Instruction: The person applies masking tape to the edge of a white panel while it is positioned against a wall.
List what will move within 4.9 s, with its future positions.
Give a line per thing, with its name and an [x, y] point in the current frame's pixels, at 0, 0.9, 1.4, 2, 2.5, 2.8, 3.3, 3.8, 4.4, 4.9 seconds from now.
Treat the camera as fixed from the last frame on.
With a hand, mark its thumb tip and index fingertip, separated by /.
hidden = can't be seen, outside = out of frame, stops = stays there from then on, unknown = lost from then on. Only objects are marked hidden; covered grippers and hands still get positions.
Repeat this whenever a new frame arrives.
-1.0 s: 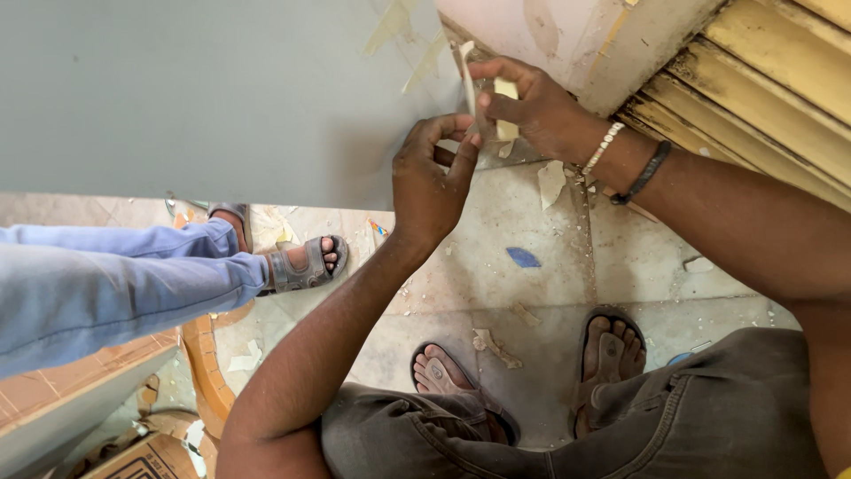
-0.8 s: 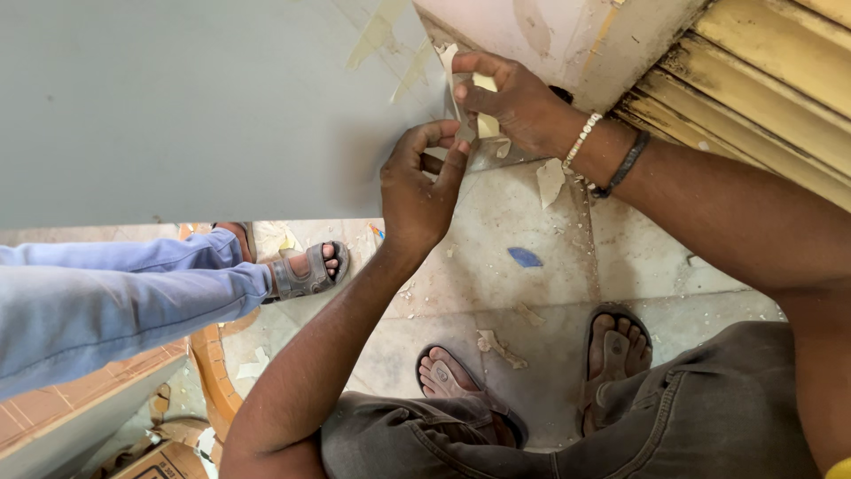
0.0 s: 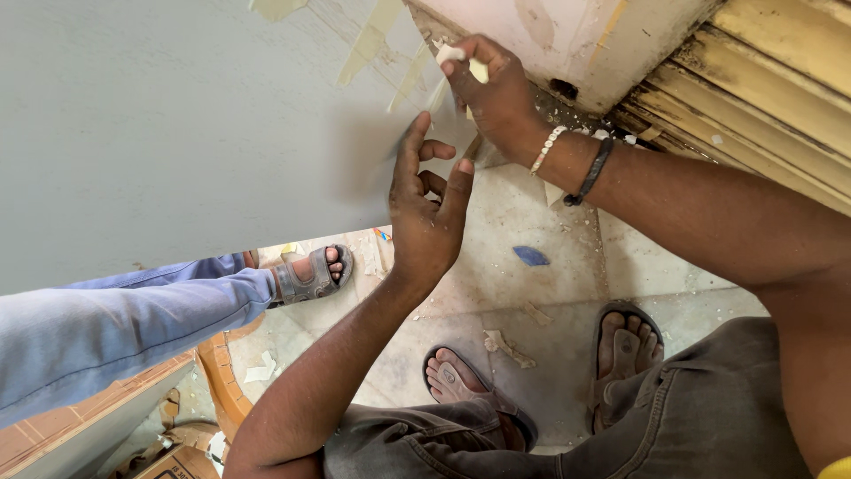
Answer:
roll of masking tape: [477, 77] [472, 85] [474, 85] [482, 81] [468, 46] [477, 73] [514, 160] [540, 138] [515, 149] [495, 113]
strip of masking tape: [441, 82] [443, 78] [431, 92] [431, 91] [427, 93] [429, 105] stops
strip of masking tape: hidden hidden hidden hidden hidden hidden hidden [502, 156] [464, 106] [459, 119]
left hand: [466, 165]/[422, 115] [509, 192]/[469, 113] [479, 200]/[448, 122] [451, 199]/[431, 127] [449, 196]/[440, 155] [472, 193]/[451, 149] [503, 159]/[492, 155] [477, 158]/[471, 158] [459, 150]/[452, 142] [465, 171]/[450, 148]
right hand: [439, 62]/[447, 63] [433, 115]/[444, 82] [430, 59]/[436, 76] [441, 47]/[431, 53] [414, 123]/[426, 67] [440, 134]/outside [530, 194]/[491, 106] [542, 153]/[523, 151] [499, 124]/[482, 104] [459, 129]/[458, 74]

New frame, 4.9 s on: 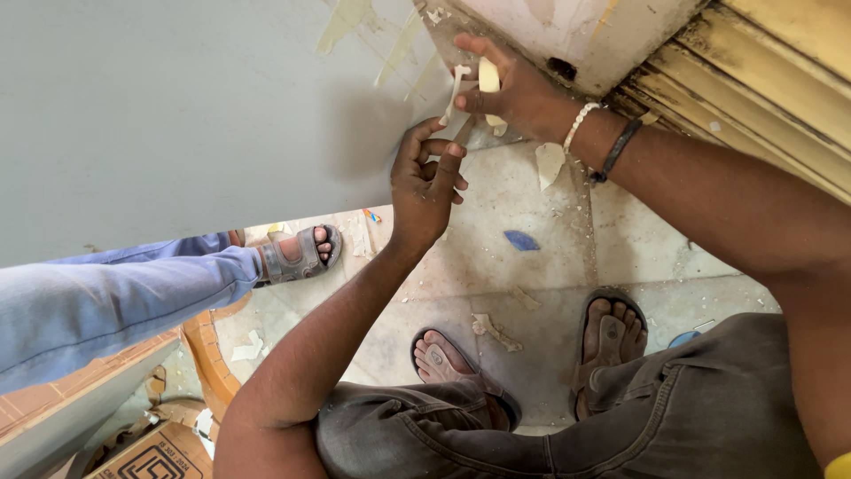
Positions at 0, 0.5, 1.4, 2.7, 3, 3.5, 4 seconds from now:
roll of masking tape: [491, 88] [501, 44] [479, 22] [485, 91] [482, 89] [479, 93] [476, 76]
strip of masking tape: [453, 93] [454, 82] [444, 86] [456, 67] [451, 62] [447, 82] [447, 81]
left hand: [457, 147]/[443, 123] [459, 153]/[430, 112] [503, 195]/[498, 173] [458, 182]/[455, 106] [455, 184]/[451, 112] [443, 171]/[446, 105] [435, 146]/[445, 95]
right hand: [452, 104]/[454, 45] [469, 78]/[473, 64] [450, 88]/[454, 52] [449, 63]/[446, 71] [433, 52]/[439, 63] [419, 30]/[426, 54] [439, 10]/[432, 49]

